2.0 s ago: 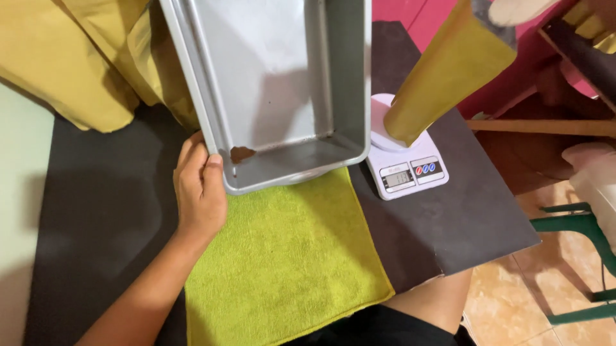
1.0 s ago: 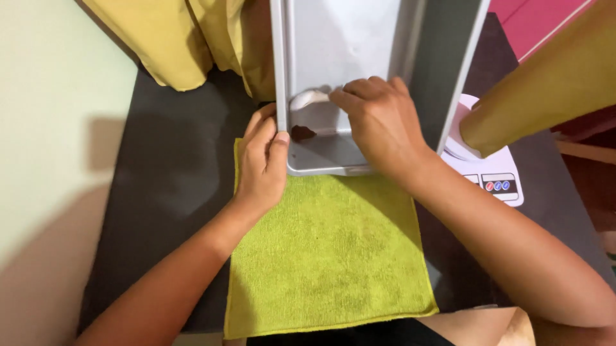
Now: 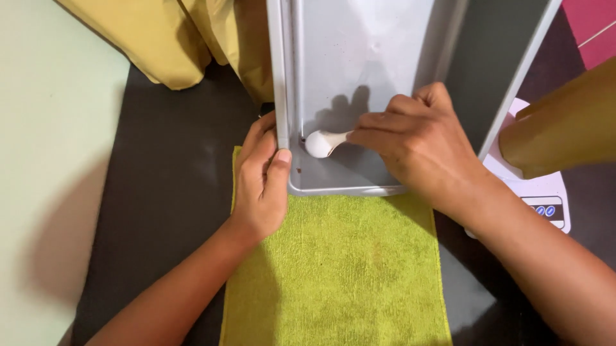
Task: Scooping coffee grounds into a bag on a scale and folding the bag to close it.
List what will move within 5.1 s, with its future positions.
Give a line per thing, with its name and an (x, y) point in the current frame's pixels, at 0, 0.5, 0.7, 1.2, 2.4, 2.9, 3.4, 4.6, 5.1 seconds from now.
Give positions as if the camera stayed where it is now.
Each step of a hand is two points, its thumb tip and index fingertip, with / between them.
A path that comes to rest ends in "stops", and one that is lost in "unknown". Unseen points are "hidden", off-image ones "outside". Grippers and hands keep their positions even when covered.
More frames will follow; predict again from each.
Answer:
gray plastic tub: (395, 62) (394, 62) (393, 57) (384, 54) (374, 51) (384, 53) (377, 64) (393, 61) (398, 60)
white plastic spoon: (342, 138) (373, 129) (354, 126) (326, 133) hidden outside hidden (349, 111) (347, 123)
right hand: (375, 121)/(349, 134) (415, 120)/(406, 147) (392, 112)/(391, 129) (348, 118)/(339, 126) unknown

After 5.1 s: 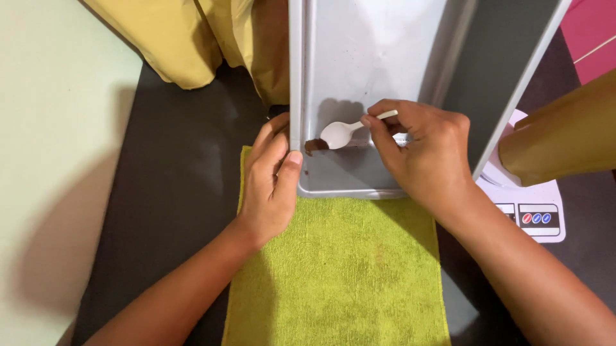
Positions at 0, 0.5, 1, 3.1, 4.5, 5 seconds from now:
gray plastic tub: (409, 67) (401, 65) (405, 53) (387, 52) (385, 70) (385, 70)
white plastic spoon: (356, 126) (352, 131) (364, 117) outside (379, 76) (379, 76)
left hand: (293, 152)/(309, 141) (293, 149)/(308, 135) (295, 147)/(315, 130) (280, 102)/(276, 132) (260, 107)/(261, 98) (271, 118)/(266, 98)
right hand: (367, 117)/(371, 114) (371, 119)/(372, 121) (401, 106)/(399, 109) outside outside unknown

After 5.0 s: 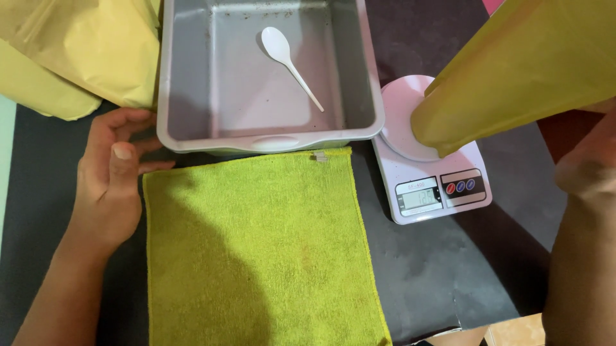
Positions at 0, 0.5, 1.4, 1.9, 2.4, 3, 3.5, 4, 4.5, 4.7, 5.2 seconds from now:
yellow-brown paper pouch: (510, 69) (510, 69) (510, 69) (528, 53) (454, 96) (314, 249) (297, 287) (308, 311) (297, 252) (301, 275) (303, 290)
left hand: (123, 144)/(141, 116) (183, 178)/(146, 110) (190, 156)/(156, 111) (185, 177)/(124, 106) (172, 211)/(122, 154) (248, 275)/(240, 268) outside outside outside (333, 294)/(321, 273) outside/(346, 335)

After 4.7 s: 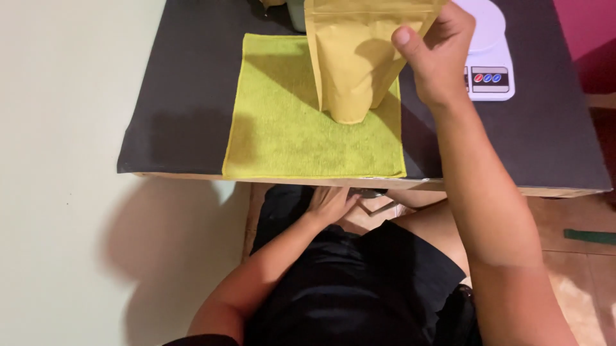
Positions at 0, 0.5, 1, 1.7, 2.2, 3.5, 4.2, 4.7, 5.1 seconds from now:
yellow-brown paper pouch: (359, 56) (360, 58) (367, 63) (364, 68) (362, 75) (363, 68) stops
left hand: (358, 197)/(351, 181) (366, 206)/(367, 199) (321, 62)/(316, 42) (335, 31)/(335, 25) (358, 38)/(353, 25) (331, 31)/(325, 25) (339, 23)/(335, 16) (371, 29)/(362, 19) (376, 28)/(364, 24)
right hand: (399, 27)/(400, 28) (408, 31)/(404, 19) (414, 20)/(415, 28) (407, 27)/(407, 27) (389, 37)/(391, 39) (430, 20)/(432, 26) (418, 18)/(420, 23) (388, 26)/(390, 30) (382, 32)/(387, 40)

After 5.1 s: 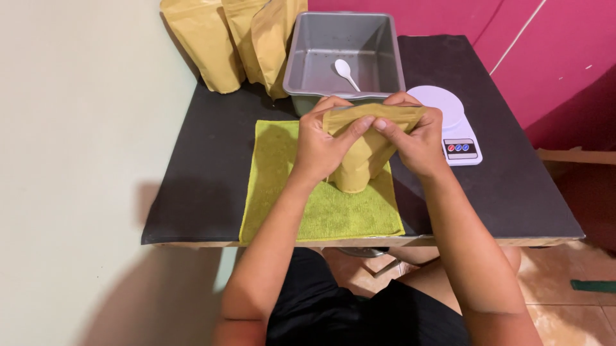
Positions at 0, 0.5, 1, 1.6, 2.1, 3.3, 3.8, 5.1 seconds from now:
yellow-brown paper pouch: (364, 147) (359, 146) (361, 149) (356, 142) (354, 132) (349, 137) (350, 137) (356, 129)
left hand: (372, 122)/(362, 119) (348, 116)/(351, 122) (327, 183)/(326, 173) (317, 175)/(319, 179) (316, 172)/(319, 179) (314, 176)/(315, 183) (315, 177)/(314, 184) (315, 175)/(322, 178)
right hand: (375, 122)/(379, 126) (398, 109)/(394, 119) (375, 173)/(380, 164) (367, 166)/(371, 168) (366, 171)/(372, 175) (363, 176)/(366, 180) (362, 175)/(365, 178) (363, 173)/(364, 175)

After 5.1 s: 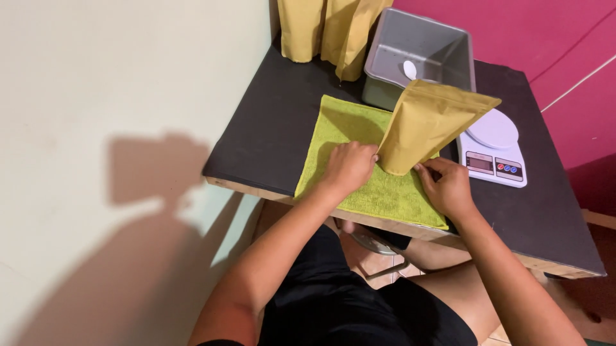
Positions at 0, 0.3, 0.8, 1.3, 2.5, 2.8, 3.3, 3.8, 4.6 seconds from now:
yellow-brown paper pouch: (424, 123) (439, 120) (412, 127) (414, 124) (406, 125) (405, 125) (413, 142) (406, 125) (406, 130)
left hand: (372, 156)/(376, 161) (378, 152)/(380, 152) (371, 157)/(367, 161) (378, 157)/(373, 161) (371, 159)/(367, 166) (370, 162)/(365, 165) (376, 158)/(361, 166) (371, 158)/(360, 162) (379, 151)/(371, 157)
right hand: (416, 166)/(416, 169) (423, 161)/(423, 161) (416, 166)/(416, 165) (420, 164)/(422, 168) (419, 168)/(419, 171) (415, 171)/(417, 175) (428, 162)/(428, 166) (418, 169)/(418, 171) (437, 160)/(436, 155)

